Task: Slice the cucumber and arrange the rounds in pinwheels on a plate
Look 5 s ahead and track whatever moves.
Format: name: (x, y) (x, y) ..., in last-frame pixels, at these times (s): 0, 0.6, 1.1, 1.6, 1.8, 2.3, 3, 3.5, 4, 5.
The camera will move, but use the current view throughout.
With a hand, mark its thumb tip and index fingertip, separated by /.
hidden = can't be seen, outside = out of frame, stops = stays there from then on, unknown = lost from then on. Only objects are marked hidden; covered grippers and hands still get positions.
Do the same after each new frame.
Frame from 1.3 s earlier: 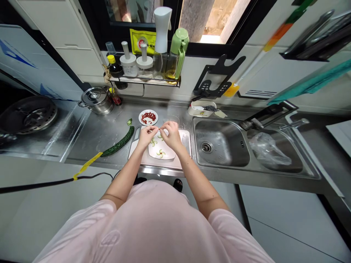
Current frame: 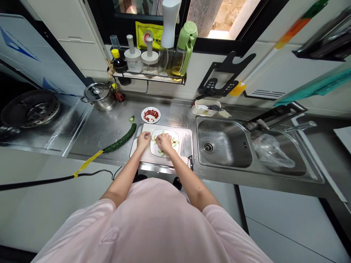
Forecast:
left hand: (151, 136)/(150, 134) (152, 138)/(151, 135) (153, 139)/(152, 134) (153, 139)/(152, 134) (153, 139)/(152, 134) (153, 139)/(151, 133) (153, 139)/(152, 133) (152, 138)/(150, 133) (149, 138)/(146, 134) (152, 148)/(151, 144)
right hand: (157, 139)/(157, 140) (157, 139)/(157, 140) (157, 140)/(157, 141) (157, 139)/(158, 140) (157, 139)/(157, 140) (158, 139)/(158, 139) (157, 139)/(157, 140) (160, 136)/(160, 137) (178, 136)/(177, 137) (176, 154)/(177, 150)

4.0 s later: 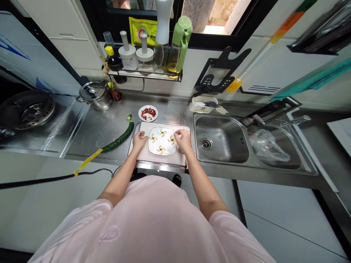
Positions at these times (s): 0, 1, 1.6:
left hand: (147, 137)/(144, 133) (150, 147)/(149, 142) (152, 147)/(149, 141)
right hand: (176, 134)/(175, 135) (174, 151)/(175, 148) (175, 150)/(176, 146)

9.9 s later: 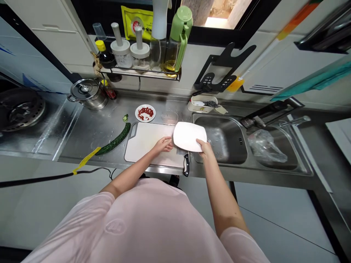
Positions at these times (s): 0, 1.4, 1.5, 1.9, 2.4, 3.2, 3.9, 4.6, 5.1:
empty white square plate: (190, 137) (169, 117) stops
left hand: (172, 140)/(171, 139) (161, 123)/(160, 121) (161, 123)/(160, 121) (160, 124)/(159, 122) (160, 124)/(159, 120) (160, 123)/(158, 120) (156, 129)/(153, 126) (133, 130)/(126, 125) (128, 133)/(124, 128)
right hand: (196, 141)/(197, 137) (176, 124)/(179, 121) (177, 124)/(179, 122) (177, 124)/(180, 122) (177, 124)/(181, 121) (178, 122)/(182, 121) (185, 147)/(188, 146) (183, 156)/(188, 150) (184, 156)/(188, 150)

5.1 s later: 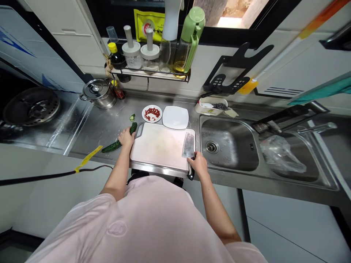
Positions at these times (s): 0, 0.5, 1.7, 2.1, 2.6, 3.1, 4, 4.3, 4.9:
long green cucumber: (121, 142) (124, 142) (139, 145) stops
cleaver with black handle: (189, 150) (190, 150) (184, 145) (168, 144) (164, 144) (163, 145) (164, 145) (162, 144) (159, 141)
left hand: (135, 132)/(130, 127) (138, 136)/(136, 130) (154, 149)/(155, 143) (158, 146)/(160, 144) stops
right hand: (189, 158)/(194, 153) (191, 158)/(195, 154) (186, 154)/(187, 153) (175, 153)/(175, 152) (171, 153)/(171, 152) (171, 155)/(170, 154) (172, 155)/(172, 154) (171, 153)/(170, 152) (166, 148)/(166, 148)

